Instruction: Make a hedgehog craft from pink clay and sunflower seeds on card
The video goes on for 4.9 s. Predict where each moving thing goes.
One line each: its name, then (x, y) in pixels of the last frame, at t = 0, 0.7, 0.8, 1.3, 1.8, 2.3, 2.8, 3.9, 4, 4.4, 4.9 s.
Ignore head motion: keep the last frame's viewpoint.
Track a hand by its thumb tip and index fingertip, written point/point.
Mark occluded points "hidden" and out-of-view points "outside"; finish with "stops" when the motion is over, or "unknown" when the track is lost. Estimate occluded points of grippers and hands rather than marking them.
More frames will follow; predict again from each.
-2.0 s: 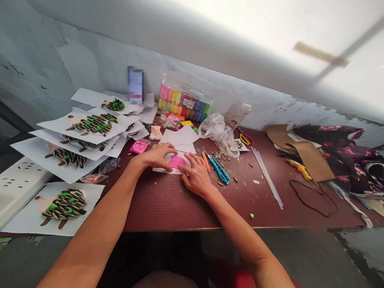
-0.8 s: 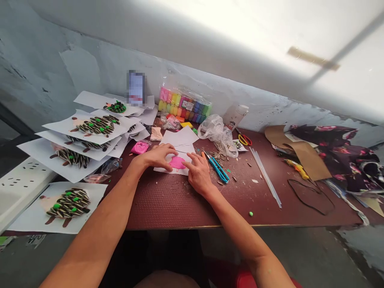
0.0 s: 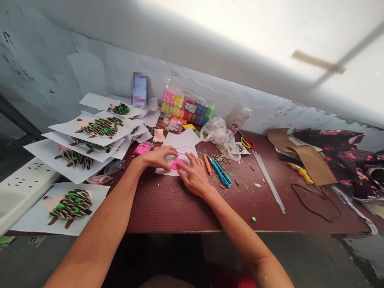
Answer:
left hand: (169, 169)/(178, 158) (170, 169)/(178, 158) (170, 169)/(178, 158) (170, 169)/(178, 158) (167, 168)/(179, 154) (167, 168)/(179, 154) (165, 167)/(179, 154) (165, 167)/(179, 154) (164, 166)/(179, 154) (164, 156)/(177, 153) (160, 161)/(176, 154)
right hand: (178, 171)/(176, 165) (172, 172)/(171, 168) (174, 169)/(172, 166) (173, 170)/(172, 166) (177, 165)/(173, 161) (180, 165)/(173, 161) (177, 173)/(170, 168) stops

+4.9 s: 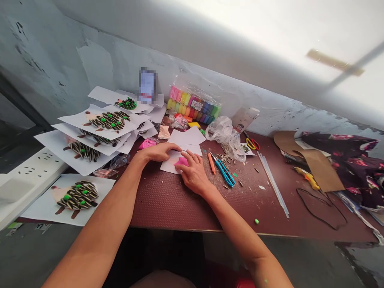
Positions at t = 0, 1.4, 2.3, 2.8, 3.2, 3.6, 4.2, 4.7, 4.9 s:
white card with pink clay hedgehog shape: (179, 162) (181, 166) (181, 165) (182, 166) (181, 166) (181, 166) (184, 156) (183, 158) (174, 162)
left hand: (165, 158)/(181, 152) (168, 167)/(182, 154) (168, 168)/(183, 156) (169, 168)/(182, 155) (168, 167)/(182, 155) (168, 167)/(182, 155) (159, 140)/(165, 136) (156, 147)/(160, 140) (157, 142)/(164, 135)
right hand: (182, 171)/(174, 167) (189, 168)/(180, 166) (182, 172)/(173, 169) (201, 165)/(191, 163) (192, 170)/(183, 170) (194, 169)/(187, 165) (200, 156)/(189, 150) (198, 158)/(194, 148) (194, 159)/(189, 151)

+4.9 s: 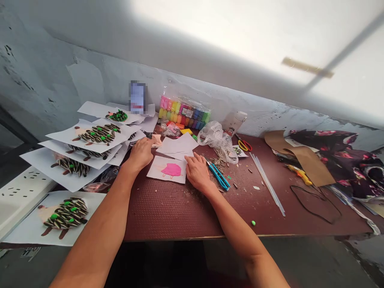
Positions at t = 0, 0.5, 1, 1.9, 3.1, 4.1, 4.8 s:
pink clay lump in plastic wrapper: hidden (171, 157) (185, 153) (181, 158) (177, 158) (180, 157) (174, 152)
left hand: (150, 151)/(157, 143) (174, 152)/(181, 138) (185, 156)/(187, 152) (186, 159)/(183, 159) (184, 160)/(181, 161) (187, 157)/(184, 156) (182, 155)/(180, 151)
right hand: (188, 165)/(182, 157) (177, 161)/(174, 162) (183, 158)/(185, 159) (186, 159)/(186, 162) (182, 162)/(182, 156) (182, 159)/(184, 158) (182, 162)/(182, 164)

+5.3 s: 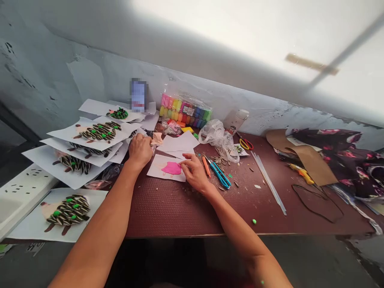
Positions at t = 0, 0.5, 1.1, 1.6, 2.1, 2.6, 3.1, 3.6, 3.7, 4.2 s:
pink clay lump in plastic wrapper: (157, 149) (142, 147) stops
left hand: (148, 144)/(153, 142) (164, 152)/(168, 152) (164, 153)/(166, 154) (164, 153)/(166, 154) (164, 153)/(167, 155) (166, 155)/(171, 157) stops
right hand: (181, 165)/(177, 167) (181, 168)/(176, 167) (178, 174)/(174, 171) (181, 175)/(172, 173) (189, 169)/(177, 169) (190, 173)/(179, 172) (190, 171)/(182, 167) (187, 172)/(177, 169) (187, 172)/(178, 169) (192, 171)/(180, 167)

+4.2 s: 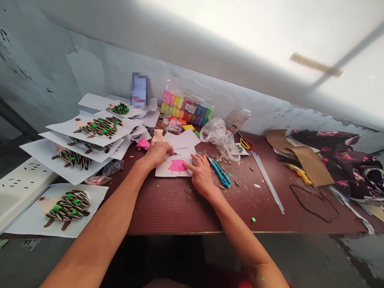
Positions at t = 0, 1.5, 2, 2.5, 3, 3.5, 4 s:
left hand: (168, 152)/(173, 155) (171, 172)/(176, 159) stops

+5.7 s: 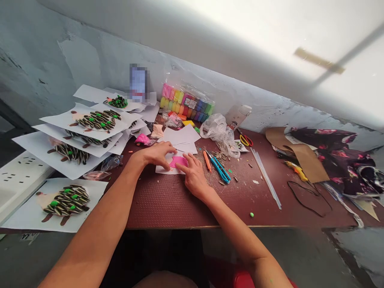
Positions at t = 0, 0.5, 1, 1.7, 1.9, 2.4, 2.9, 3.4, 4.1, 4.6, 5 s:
right hand: (186, 171)/(172, 164) (189, 169)/(177, 164) (187, 172)/(176, 167) (184, 174)/(170, 164) (187, 174)/(174, 164) (193, 170)/(181, 163) (192, 173)/(179, 167) (192, 173)/(179, 171) (193, 175)/(178, 169) (191, 172)/(182, 169) (193, 171)/(183, 164)

